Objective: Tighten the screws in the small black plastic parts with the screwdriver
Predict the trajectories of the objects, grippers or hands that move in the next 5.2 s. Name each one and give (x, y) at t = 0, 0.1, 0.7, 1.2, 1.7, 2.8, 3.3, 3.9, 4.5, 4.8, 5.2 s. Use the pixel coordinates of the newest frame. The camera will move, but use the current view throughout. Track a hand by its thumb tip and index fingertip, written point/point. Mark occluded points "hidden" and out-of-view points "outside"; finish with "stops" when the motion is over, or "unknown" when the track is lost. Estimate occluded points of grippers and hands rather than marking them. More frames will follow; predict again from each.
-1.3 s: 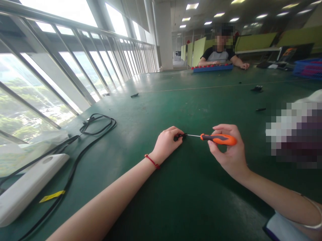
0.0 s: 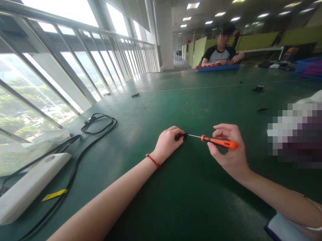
right hand: (208, 143)/(212, 133) (207, 143)/(210, 137) (207, 142)/(210, 135) (207, 143)/(211, 133) (210, 138)/(210, 137) (211, 144)/(210, 147) (209, 143)/(213, 136) (209, 144)/(213, 135) (208, 144)/(211, 137) stops

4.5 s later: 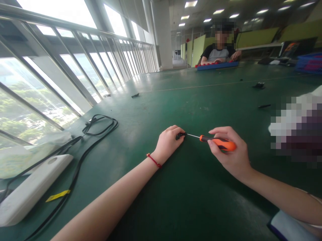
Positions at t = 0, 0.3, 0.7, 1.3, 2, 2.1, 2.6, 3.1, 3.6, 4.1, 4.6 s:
orange and black screwdriver: (216, 142) (215, 141) (215, 140) (213, 142) (216, 147) (213, 143) (220, 147) (212, 137) (207, 139) (205, 141) (217, 138)
small black plastic part: (181, 135) (180, 135) (180, 135) (180, 136) (181, 136) (181, 136) (182, 136) (182, 137) (188, 139) (192, 142) (183, 134)
left hand: (182, 136)/(185, 135) (182, 136)/(184, 137) (182, 137)/(184, 137) (182, 137)/(184, 137) (182, 138)/(184, 138) (183, 138)/(184, 138) (183, 137)/(186, 136) (185, 138)/(189, 134) (187, 140)/(188, 139) (194, 145)/(195, 145) (183, 137)/(185, 137)
right hand: (209, 142)/(211, 135) (208, 142)/(209, 137) (207, 143)/(209, 135) (205, 146)/(207, 135) (205, 146)/(205, 139) (206, 146)/(207, 136) (207, 143)/(205, 142) (203, 139)/(203, 134) (200, 144)/(198, 139) (199, 146)/(198, 143) (206, 139)/(206, 135)

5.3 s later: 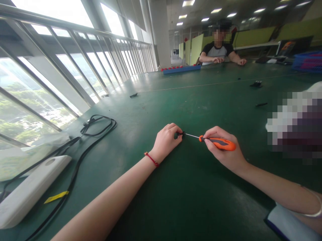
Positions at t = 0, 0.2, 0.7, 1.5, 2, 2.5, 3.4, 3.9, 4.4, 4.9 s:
orange and black screwdriver: (215, 141) (215, 141) (216, 141) (213, 136) (213, 141) (215, 137) (201, 142) (201, 142) (204, 137) (203, 138)
small black plastic part: (180, 134) (180, 134) (180, 134) (180, 134) (178, 134) (177, 133) (181, 133) (181, 133) (182, 133) (139, 133)
left hand: (180, 135)/(181, 135) (180, 135)/(181, 135) (180, 135)/(182, 136) (180, 136)/(182, 136) (180, 135)/(181, 135) (181, 134)/(181, 134) (189, 147)/(190, 147) (190, 148)/(190, 146) (181, 137)/(181, 136) (140, 136)/(139, 136)
right hand: (205, 142)/(206, 142) (204, 142)/(206, 142) (203, 140)/(205, 140) (205, 142)/(210, 129) (204, 142)/(206, 136) (207, 137)/(207, 137) (195, 147)/(194, 145) (196, 147)/(194, 145) (199, 143)/(196, 140) (198, 144)/(195, 142)

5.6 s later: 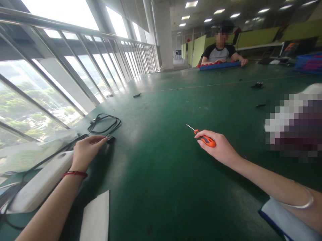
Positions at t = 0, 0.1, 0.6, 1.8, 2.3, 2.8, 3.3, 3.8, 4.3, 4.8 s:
orange and black screwdriver: (203, 137) (203, 137) (203, 137) (217, 137) (216, 137) (215, 134) (215, 133) (215, 131) (215, 138) (215, 133)
small black plastic part: (109, 137) (109, 137) (110, 138) (182, 131) stops
left hand: (109, 140)/(106, 139) (110, 140)/(107, 140) (111, 141)/(108, 141) (184, 133)/(186, 133) stops
right hand: (198, 142)/(196, 141) (199, 142)/(196, 141) (199, 142)/(196, 141) (208, 136)/(209, 137) (206, 136)/(208, 138) (207, 135)/(210, 134) (207, 134)/(210, 134) (207, 135)/(213, 126) (205, 136)/(209, 130) (207, 135)/(212, 128)

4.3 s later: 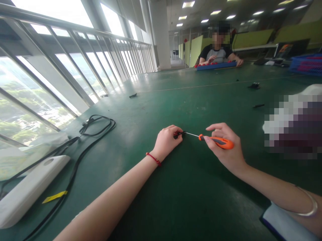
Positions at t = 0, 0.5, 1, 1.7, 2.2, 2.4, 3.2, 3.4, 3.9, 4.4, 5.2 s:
right hand: (204, 138)/(208, 132) (206, 138)/(211, 130) (205, 138)/(210, 130) (204, 139)/(208, 133) (206, 139)/(210, 130) (203, 140)/(207, 134) (204, 139)/(206, 130) (203, 140)/(208, 128) (202, 141)/(204, 137) (204, 141)/(206, 130) (203, 140)/(208, 128)

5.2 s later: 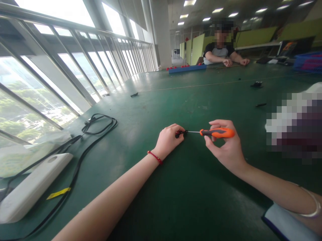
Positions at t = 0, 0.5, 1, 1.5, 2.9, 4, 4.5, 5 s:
orange and black screwdriver: (215, 133) (214, 141) (215, 135) (216, 141) (216, 141) (213, 137) (215, 142) (214, 141)
right hand: (204, 138)/(210, 127) (202, 140)/(205, 133) (204, 139)/(209, 127) (203, 139)/(205, 135) (204, 139)/(206, 132) (204, 138)/(204, 135) (205, 142)/(205, 141) (203, 140)/(205, 135)

